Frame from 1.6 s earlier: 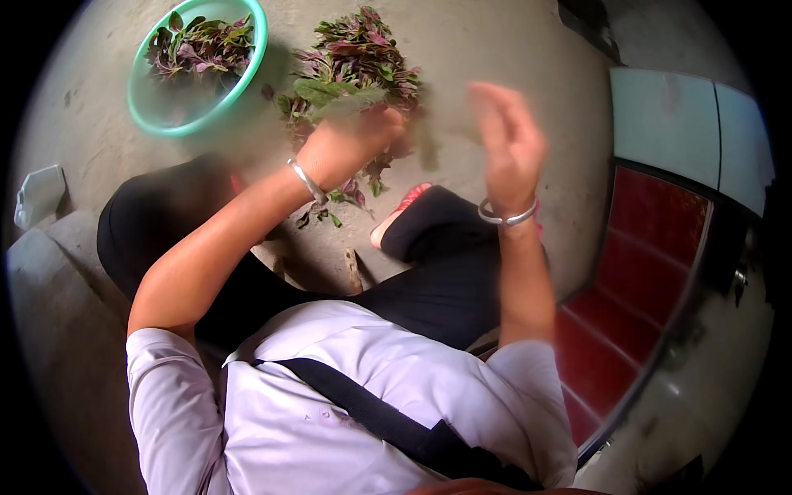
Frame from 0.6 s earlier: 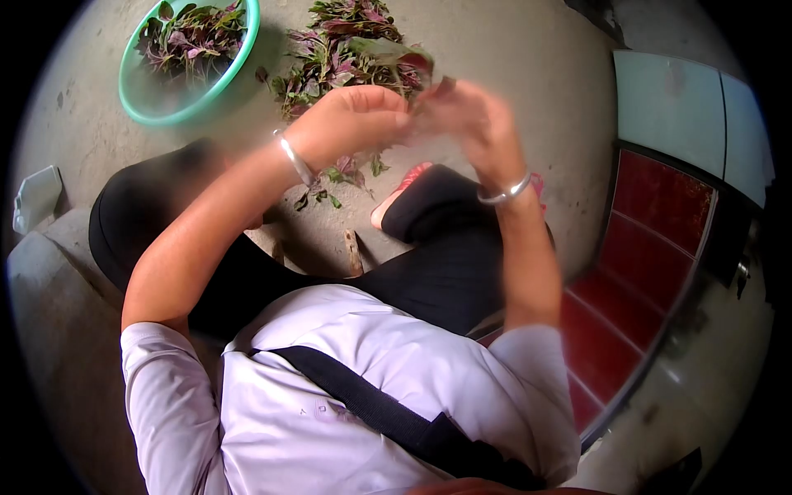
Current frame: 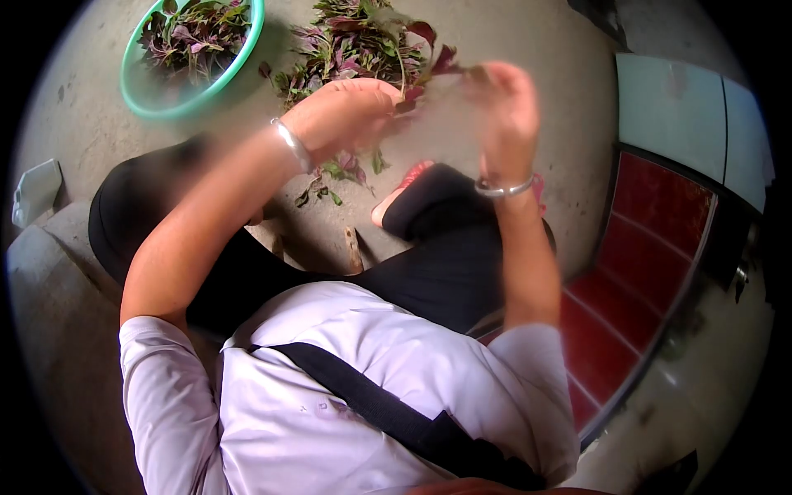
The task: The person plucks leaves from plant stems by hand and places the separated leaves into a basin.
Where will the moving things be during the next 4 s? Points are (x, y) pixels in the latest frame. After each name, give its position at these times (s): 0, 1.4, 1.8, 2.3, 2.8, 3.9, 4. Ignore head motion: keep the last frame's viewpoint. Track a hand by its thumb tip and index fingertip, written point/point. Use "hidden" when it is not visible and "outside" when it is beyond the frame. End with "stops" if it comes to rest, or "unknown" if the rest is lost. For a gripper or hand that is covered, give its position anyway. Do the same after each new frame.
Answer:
leafy amaranth stem: (415, 59) (364, 25) (408, 47) (411, 48) (398, 34) (420, 58) (407, 60)
left hand: (391, 102)/(402, 109) (357, 54)/(368, 55) (388, 101)/(399, 103) (394, 96)/(401, 101) (369, 48)/(375, 54) (390, 80)/(400, 85) (396, 89)/(408, 94)
right hand: (482, 78)/(486, 66) (395, 152)/(389, 140) (447, 88)/(430, 74) (434, 103)/(429, 84) (472, 76)/(458, 72) (435, 95)/(439, 78) (422, 101)/(424, 79)

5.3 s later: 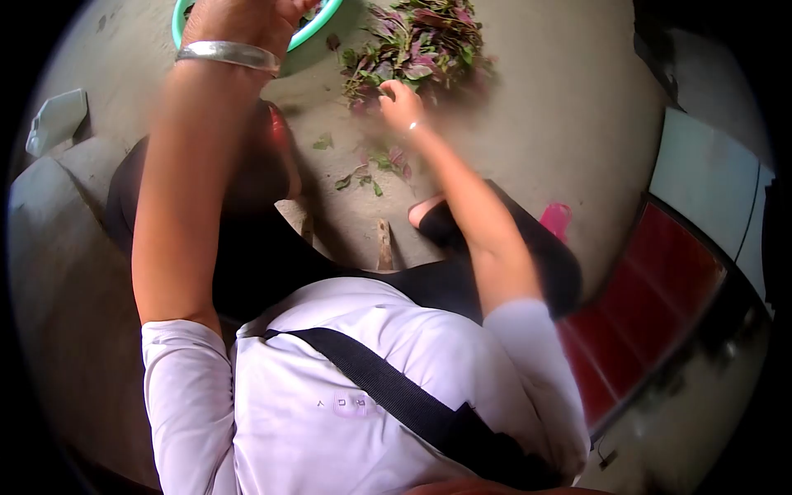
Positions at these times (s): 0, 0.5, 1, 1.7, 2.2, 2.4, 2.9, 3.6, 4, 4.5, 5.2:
leafy amaranth stem: hidden (397, 80) (483, 104) (496, 90) (515, 93) (517, 106) (506, 98) (514, 99) (516, 112) (494, 90) (525, 122)
left hand: outside outside (448, 103)/(452, 94) (496, 112)/(504, 123) (501, 142)/(509, 156) (496, 151)/(500, 159) (487, 145)/(494, 133) (483, 113)/(502, 98) (500, 90)/(501, 82) (460, 50)/(464, 36) (502, 155)/(501, 156)
right hand: (383, 99)/(388, 88) (412, 90)/(415, 90) (517, 143)/(513, 131) (548, 142)/(541, 126) (552, 144)/(546, 129) (549, 144)/(545, 129) (539, 139)/(540, 135) (547, 139)/(549, 137) (542, 143)/(545, 140) (541, 146)/(546, 144) (549, 145)/(555, 139)

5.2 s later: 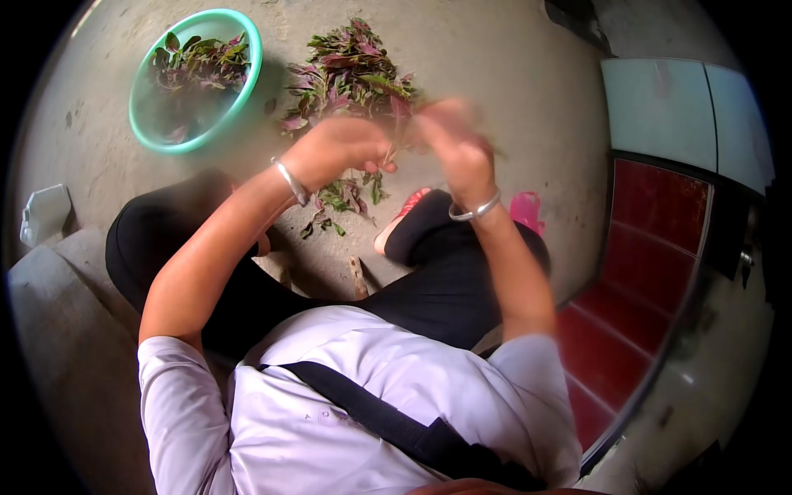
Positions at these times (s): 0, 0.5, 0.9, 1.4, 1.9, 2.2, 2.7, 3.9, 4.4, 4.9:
leafy amaranth stem: (396, 114) (397, 100) (391, 97) (393, 97) (386, 103) (385, 113) (388, 116) (388, 128) (380, 127) (320, 106)
left hand: (388, 149)/(391, 151) (374, 138)/(386, 143) (374, 137)/(388, 141) (377, 150)/(389, 151) (381, 150)/(390, 151) (373, 140)/(382, 135) (365, 132)/(373, 123) (366, 132)/(373, 121) (356, 140)/(357, 137) (311, 103)/(314, 104)
right hand: (422, 123)/(427, 116) (420, 120)/(422, 110) (431, 117)/(425, 111) (423, 117)/(417, 109) (427, 115)/(414, 114) (435, 117)/(424, 117) (397, 173)/(397, 159) (397, 144)/(400, 140) (413, 133)/(411, 131) (330, 87)/(321, 88)

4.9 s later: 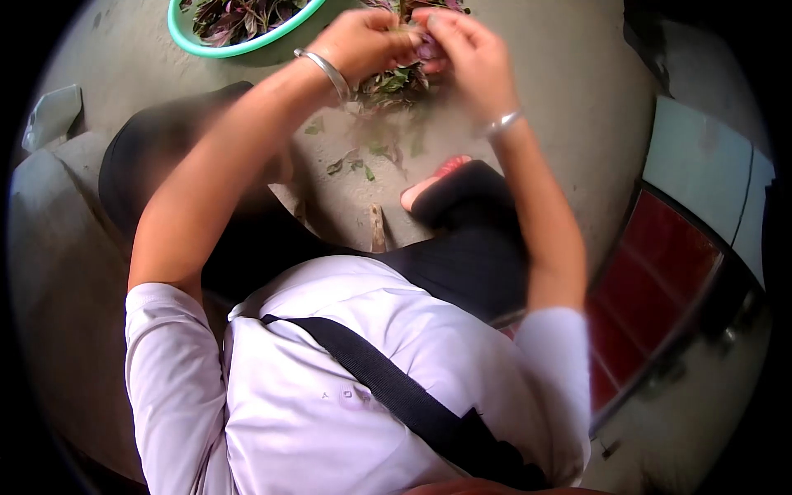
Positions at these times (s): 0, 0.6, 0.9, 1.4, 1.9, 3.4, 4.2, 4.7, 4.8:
small green amaranth sprig: hidden (343, 57) (346, 55) (368, 56) (398, 66) hidden hidden hidden hidden
leafy amaranth stem: hidden hidden hidden hidden hidden (382, 45) (480, 58) (479, 44) (485, 43)
left hand: (410, 36)/(410, 38) outside outside (363, 33)/(369, 23) (390, 61)/(390, 64) (355, 150)/(364, 138) (427, 97)/(409, 74) (455, 86)/(460, 88) (462, 83)/(467, 87)
right hand: (439, 27)/(424, 23) (356, 65)/(355, 56) (365, 52)/(366, 48) (413, 50)/(412, 52) (427, 69)/(424, 44) (385, 64)/(388, 62) (517, 96)/(516, 84) (507, 88)/(507, 79) (521, 86)/(516, 76)

